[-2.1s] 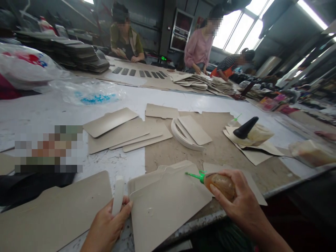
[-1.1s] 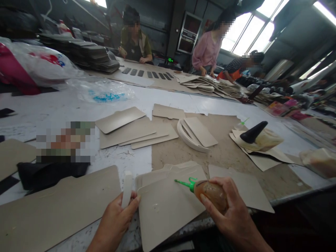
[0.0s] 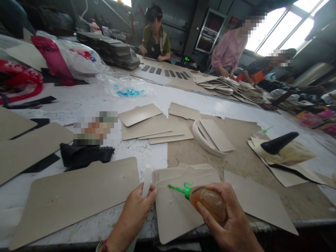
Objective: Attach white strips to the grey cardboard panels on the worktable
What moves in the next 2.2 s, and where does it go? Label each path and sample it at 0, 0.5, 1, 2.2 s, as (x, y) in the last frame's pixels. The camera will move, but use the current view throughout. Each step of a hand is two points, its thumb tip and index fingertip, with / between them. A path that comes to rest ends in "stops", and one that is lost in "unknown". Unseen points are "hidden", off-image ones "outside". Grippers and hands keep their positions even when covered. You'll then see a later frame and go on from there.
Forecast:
glue bottle with green nozzle: (207, 202) (225, 199) (243, 195) (214, 204)
right hand: (204, 203)/(207, 191) (223, 201)/(226, 189) (238, 195)/(244, 186) (211, 204)/(216, 193)

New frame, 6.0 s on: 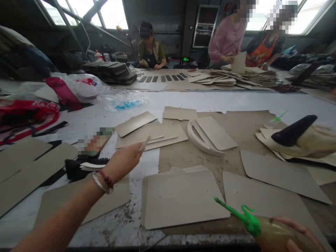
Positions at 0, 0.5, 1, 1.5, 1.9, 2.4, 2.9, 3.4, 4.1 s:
glue bottle with green nozzle: hidden (201, 215) (187, 213) (193, 218) (182, 214) (262, 240) (263, 229) (252, 224) (257, 238)
bundle of white strips: (97, 165) (119, 250) (117, 250) (117, 250) (118, 249) (116, 247) (143, 248) (143, 246) (115, 250)
left hand: (144, 150)/(142, 153) (140, 235)/(157, 218) (140, 235)/(156, 219) (139, 234)/(156, 219) (140, 234)/(157, 218) (136, 234)/(158, 219) (131, 239)/(159, 221) (130, 239)/(159, 221) (134, 241)/(154, 228)

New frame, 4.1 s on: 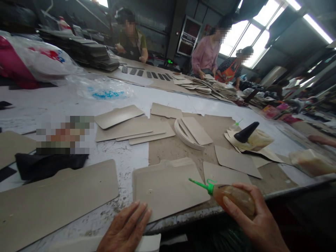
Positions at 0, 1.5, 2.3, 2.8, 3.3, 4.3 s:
glue bottle with green nozzle: (232, 200) (182, 184) (212, 181) (223, 179) (203, 184) (191, 186)
bundle of white strips: (108, 244) (102, 248) hidden hidden (115, 243) outside
left hand: (129, 231)/(150, 214) (135, 234)/(149, 215) unknown
right hand: (228, 196)/(235, 189) (179, 185)/(184, 174) (209, 181)/(214, 172) (217, 178)/(224, 171) (200, 183)/(205, 174) (193, 180)/(193, 174)

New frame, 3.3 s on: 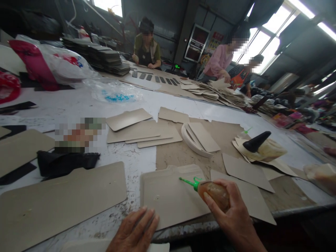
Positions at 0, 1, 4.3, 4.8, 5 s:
glue bottle with green nozzle: (213, 195) (201, 196) hidden (198, 200) (205, 207)
bundle of white strips: (123, 248) outside hidden hidden outside
left hand: (147, 243)/(158, 222) (136, 239)/(147, 219) unknown
right hand: (210, 193)/(215, 184) (204, 190)/(203, 183) unknown

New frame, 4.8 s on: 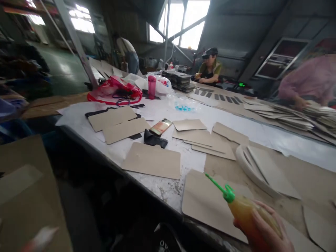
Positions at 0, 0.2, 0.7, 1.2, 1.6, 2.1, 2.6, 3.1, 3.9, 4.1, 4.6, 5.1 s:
glue bottle with green nozzle: (251, 218) (261, 228) (239, 215) (240, 217) (231, 210) (234, 211) outside outside outside (302, 251) (228, 198) (238, 204)
bundle of white strips: hidden (148, 215) (172, 216) (172, 216) (171, 216) (172, 215) (188, 225) (204, 235) (202, 234) (203, 237) (182, 220) (182, 219)
right hand: (253, 209)/(254, 205) (259, 221)/(264, 215) (234, 211)/(242, 205) (235, 213)/(242, 208) (227, 208)/(233, 201) (231, 209)/(238, 203) outside outside outside (294, 241)/(307, 242) (225, 198)/(231, 189) (235, 203)/(240, 195)

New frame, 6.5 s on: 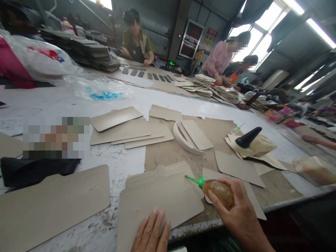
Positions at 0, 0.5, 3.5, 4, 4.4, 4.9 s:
glue bottle with green nozzle: (217, 193) (200, 201) hidden hidden hidden (177, 215)
bundle of white strips: outside outside (175, 136) (142, 137) outside outside
right hand: (213, 192)/(219, 183) (198, 199)/(204, 190) unknown

